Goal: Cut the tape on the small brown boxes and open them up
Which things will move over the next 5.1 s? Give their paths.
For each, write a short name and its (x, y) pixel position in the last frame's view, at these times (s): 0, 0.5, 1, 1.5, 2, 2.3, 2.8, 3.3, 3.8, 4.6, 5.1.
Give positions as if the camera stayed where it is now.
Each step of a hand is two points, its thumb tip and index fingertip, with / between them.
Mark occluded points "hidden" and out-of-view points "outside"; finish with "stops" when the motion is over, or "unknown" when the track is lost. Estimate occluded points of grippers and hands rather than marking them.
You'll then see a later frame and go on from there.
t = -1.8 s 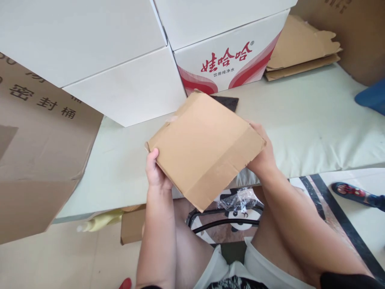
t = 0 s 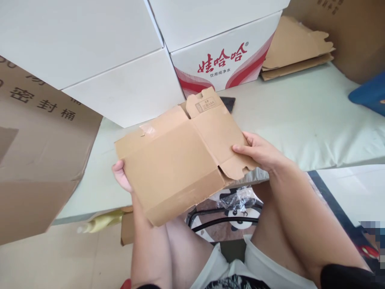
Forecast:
small brown cardboard box: (183, 157) (231, 170) (378, 44) (296, 38) stops
small brown cardboard box: hidden hidden hidden hidden hidden outside outside (22, 108) (27, 118) (61, 181) (185, 166)
left hand: (120, 151)/(139, 133) (144, 150)/(161, 146) (159, 145)/(172, 145) (155, 145)/(168, 146) (128, 160)/(140, 162) (102, 162)/(114, 162) (79, 115)/(58, 98) (73, 109)/(72, 113) (71, 124)/(71, 135) (92, 198)/(80, 213) (124, 175)/(112, 190)
right hand: (231, 147)/(226, 140) (286, 187)/(274, 189) (347, 86)/(350, 89) (231, 134)/(230, 128) (165, 171)/(163, 157) (167, 172)/(165, 160) (169, 173)/(167, 162) (165, 172)/(164, 160) (163, 171)/(164, 159) (167, 165)/(165, 162) (250, 118)/(232, 111)

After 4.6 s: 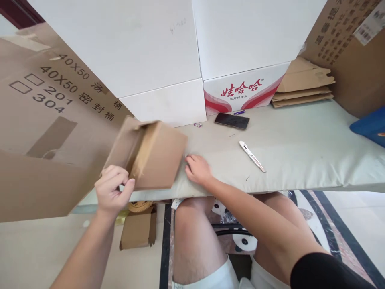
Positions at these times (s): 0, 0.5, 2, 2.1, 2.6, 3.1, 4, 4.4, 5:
small brown cardboard box: (149, 155) (233, 153) (240, 148) (243, 148) (245, 145) (243, 152) (239, 157) (240, 154) (236, 157)
left hand: (137, 180)/(126, 190) (177, 160)/(159, 173) (182, 165)/(182, 147) (184, 161)/(181, 144) (194, 161)/(185, 143) (213, 169)/(205, 150) (206, 163)/(204, 148) (209, 160)/(212, 156) (225, 193)/(223, 158)
right hand: (188, 166)/(185, 164) (269, 132)/(253, 126) (256, 150)/(254, 138) (257, 151)/(252, 140) (263, 152)/(253, 140) (262, 155)/(257, 149) (283, 156)/(268, 165) (255, 152)/(262, 140) (260, 148)/(257, 148)

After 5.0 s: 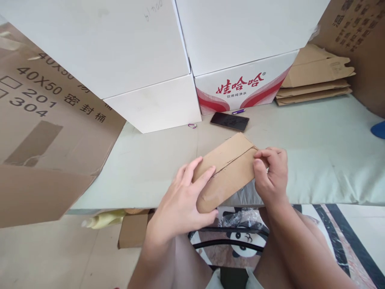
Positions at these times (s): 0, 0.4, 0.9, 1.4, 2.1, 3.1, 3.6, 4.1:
small brown cardboard box: (224, 173) (198, 159) (214, 149) (213, 162) (207, 164) (209, 165) (225, 171) (221, 171)
white utility knife: hidden (251, 167) (251, 167) (251, 167) (251, 167) (250, 154) (250, 165) (251, 187)
left hand: (212, 211)/(212, 169) (169, 173)/(173, 151) (189, 166)/(198, 167) (178, 158)/(180, 153) (206, 183)/(216, 182) (207, 181)/(214, 181) (230, 197)/(237, 190) (231, 196)/(238, 189)
right hand: (256, 160)/(252, 158) (248, 160)/(245, 149) (235, 162)/(230, 142) (226, 174)/(218, 157) (211, 166)/(200, 156) (251, 157)/(251, 156) unknown

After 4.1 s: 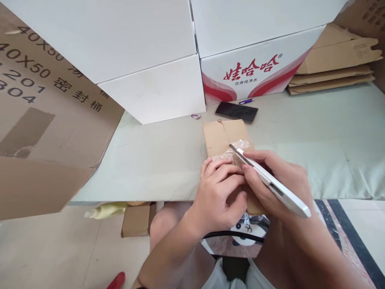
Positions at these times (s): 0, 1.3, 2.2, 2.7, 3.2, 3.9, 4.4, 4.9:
white utility knife: (272, 182) hidden (285, 190) (303, 206) (291, 195) (278, 181) (276, 180) (268, 181)
left hand: (243, 191)/(250, 183) (239, 191)/(236, 183) (239, 189)/(238, 191) (239, 187)/(238, 190) (236, 187)/(236, 190) (246, 210)/(238, 190) (234, 205)/(226, 185) (229, 198)/(228, 187)

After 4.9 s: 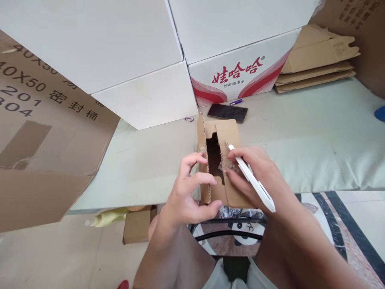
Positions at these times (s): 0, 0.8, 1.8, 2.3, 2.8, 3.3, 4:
small brown cardboard box: (223, 163) (188, 165) (212, 207) (206, 211) (207, 205) (211, 189) (207, 162)
white utility knife: (251, 178) (250, 146) (259, 145) stops
left hand: (218, 196)/(216, 186) (152, 148)/(162, 149) (193, 159)/(189, 162) (173, 149)/(195, 151) (160, 161)/(182, 146) (166, 157)/(175, 150) (164, 153)/(173, 147)
right hand: (232, 167)/(228, 162) (251, 149)/(248, 139) (256, 158)/(246, 167) (272, 143)/(267, 157) (279, 141)/(269, 157) (287, 135)/(276, 138) (242, 155)/(243, 137)

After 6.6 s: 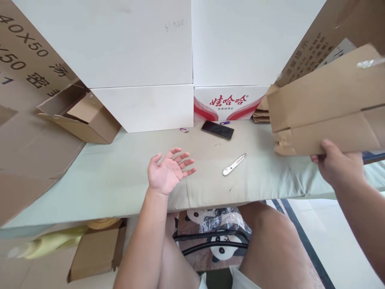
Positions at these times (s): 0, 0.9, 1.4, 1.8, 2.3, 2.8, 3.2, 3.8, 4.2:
small brown cardboard box: (328, 108) (275, 103) stops
small brown cardboard box: (83, 116) (83, 116) (83, 116) (83, 116) (83, 116) (83, 116) (86, 125) (171, 180) (198, 159)
purple lighter: (224, 123) (214, 121) (186, 139) (278, 148) (298, 136) stops
left hand: (161, 152)/(177, 151) (148, 150)/(165, 151) (152, 150)/(168, 152) (171, 150)/(184, 152) (172, 148)/(183, 150) (97, 170)/(104, 172) (71, 184)/(80, 186) (123, 149)/(131, 145) (171, 139)/(168, 141)
right hand: (318, 139)/(319, 141) (212, 125)/(213, 123) (191, 139)/(189, 140) (266, 151)/(264, 147) (218, 166)/(213, 164) (105, 151)/(95, 150) (97, 145)/(86, 142) (212, 206)/(203, 214) (227, 167)/(224, 164)

